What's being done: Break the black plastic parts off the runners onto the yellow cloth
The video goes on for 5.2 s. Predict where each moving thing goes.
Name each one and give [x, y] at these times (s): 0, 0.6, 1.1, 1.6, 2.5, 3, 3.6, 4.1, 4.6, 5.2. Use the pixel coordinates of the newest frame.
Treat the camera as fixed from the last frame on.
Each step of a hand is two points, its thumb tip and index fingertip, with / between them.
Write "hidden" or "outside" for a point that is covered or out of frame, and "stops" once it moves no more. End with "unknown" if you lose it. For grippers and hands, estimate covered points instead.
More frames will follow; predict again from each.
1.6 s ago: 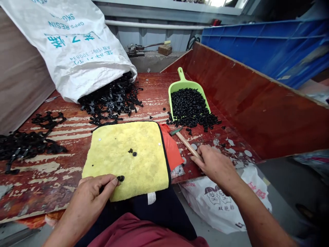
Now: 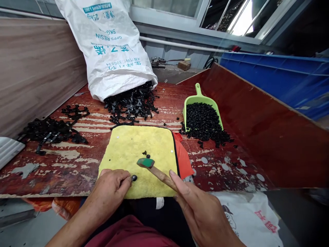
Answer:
wooden-handled hammer: [175, 187] [172, 190] [205, 171] [210, 179] [210, 179] [210, 179] [210, 179] [209, 176] [167, 204] [157, 201]
black plastic runner: [122, 183] [122, 185] [117, 183] [102, 204] [108, 197] [110, 195] stops
small round black plastic cap: [134, 178] [134, 180] [135, 179] [135, 178] [122, 184] stops
left hand: [131, 177]/[126, 192] [131, 178]/[127, 193] [124, 176]/[121, 188] [117, 183]/[109, 197] [120, 186]/[117, 202] [123, 187]/[120, 200] [123, 188]/[119, 198] [120, 187]/[115, 202] stops
right hand: [177, 199]/[167, 176] [177, 197]/[167, 176] [203, 171]/[199, 160] [137, 177]/[137, 178] [125, 186]/[126, 185] [126, 186]/[128, 186] [125, 186]/[126, 186] [203, 170]/[208, 172] [170, 208]/[158, 196] [161, 205]/[149, 183]

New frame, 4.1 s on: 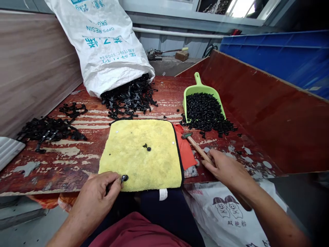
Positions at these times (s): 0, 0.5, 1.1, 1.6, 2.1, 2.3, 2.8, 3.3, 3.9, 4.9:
wooden-handled hammer: [213, 165] [170, 194] [159, 190] [163, 188] [209, 154] [207, 153] [196, 168] [156, 175] [160, 169] [165, 182]
black plastic runner: [111, 187] [111, 188] [112, 187] [111, 188] [88, 179] [84, 183] [103, 174] [105, 174] [101, 174] [115, 159]
left hand: [121, 179]/[117, 195] [121, 180]/[115, 195] [121, 180]/[115, 195] [120, 179]/[115, 195] [89, 170]/[98, 178] [87, 168]/[96, 176] [110, 174]/[104, 172] [113, 174]/[105, 174] [108, 168]/[100, 170] [117, 155]/[108, 156]
right hand: [207, 159]/[211, 162] [173, 198]/[160, 187] [163, 196]/[150, 174] [163, 190]/[153, 169] [207, 153]/[203, 145] [205, 151]/[202, 145] [193, 168]/[186, 153] [149, 176]/[136, 159] [157, 171]/[147, 150] [157, 183]/[144, 163]

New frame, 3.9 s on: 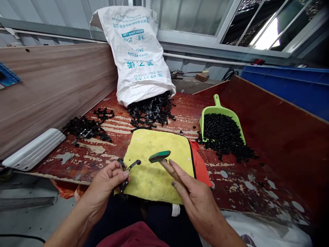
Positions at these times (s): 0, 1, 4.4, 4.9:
wooden-handled hammer: [181, 182] [183, 195] [239, 200] [239, 200]
black plastic runner: [125, 175] [137, 164] hidden hidden
left hand: [132, 171]/[124, 171] [140, 161]/[131, 160] unknown
right hand: [176, 183]/[168, 161] [175, 195]/[165, 173] [244, 155]/[246, 161] [148, 164]/[154, 164]

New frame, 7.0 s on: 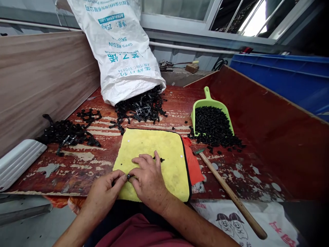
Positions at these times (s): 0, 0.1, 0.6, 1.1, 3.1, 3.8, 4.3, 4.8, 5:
wooden-handled hammer: [229, 191] [229, 191] [227, 186] [191, 197] [213, 181] stops
black plastic runner: [116, 183] [116, 182] [115, 183] [115, 183] [114, 175] [106, 185] [111, 187] stops
small round black plastic cap: [129, 177] [128, 177] [129, 178] [129, 177] [127, 178] [115, 191] hidden hidden hidden
left hand: [127, 176]/[126, 186] [127, 176]/[127, 185] [124, 177]/[123, 183] [125, 176]/[122, 182] [121, 173]/[119, 169] [110, 176]/[114, 170] [123, 181]/[119, 193] stops
right hand: [131, 179]/[130, 177] [129, 179]/[129, 177] [211, 170]/[219, 171] [191, 199]/[178, 181] [142, 176]/[146, 178] [145, 178]/[138, 180] [136, 178]/[137, 181] [138, 180]/[134, 181] [136, 176]/[138, 179]

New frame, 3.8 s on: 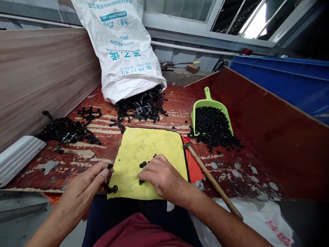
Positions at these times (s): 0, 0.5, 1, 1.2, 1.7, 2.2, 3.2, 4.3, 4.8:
black plastic runner: [106, 183] [111, 185] [111, 184] [111, 184] [119, 182] [120, 182] [120, 181] [121, 183] [122, 184]
left hand: [110, 173]/[114, 168] [123, 179]/[119, 190] [123, 180]/[120, 190] [122, 181]/[120, 190] [130, 176]/[126, 187] [131, 176]/[129, 186] [131, 178]/[129, 183] [131, 177]/[125, 188] [129, 176]/[120, 190]
right hand: [145, 176]/[139, 178] [136, 176]/[137, 179] [138, 178]/[134, 179] [136, 174]/[138, 177] [133, 178]/[133, 177] [133, 178]/[133, 177] [134, 177]/[135, 177] [135, 178]/[132, 178] [179, 161]/[179, 155]

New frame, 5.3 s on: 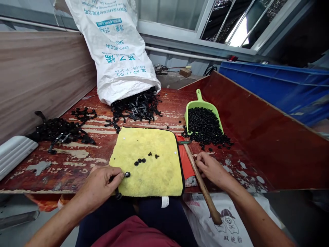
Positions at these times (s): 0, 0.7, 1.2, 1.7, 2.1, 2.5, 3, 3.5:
wooden-handled hammer: [200, 180] [213, 177] [168, 187] [159, 189] [166, 186] [210, 170] [218, 175] [218, 175]
black plastic runner: [115, 183] [116, 183] [116, 181] [115, 183] [115, 180] [117, 166] [123, 164] [126, 172]
left hand: [124, 173]/[114, 185] [124, 173]/[115, 186] [124, 173]/[116, 186] [124, 173]/[120, 186] [123, 172]/[118, 184] [126, 156]/[123, 163] [122, 156]/[123, 154] unknown
right hand: [198, 160]/[197, 162] [202, 169]/[201, 169] [165, 192]/[154, 171] [158, 191]/[148, 173] [161, 189]/[151, 171] [206, 168]/[200, 160] [162, 177]/[158, 176] [144, 181]/[139, 177]

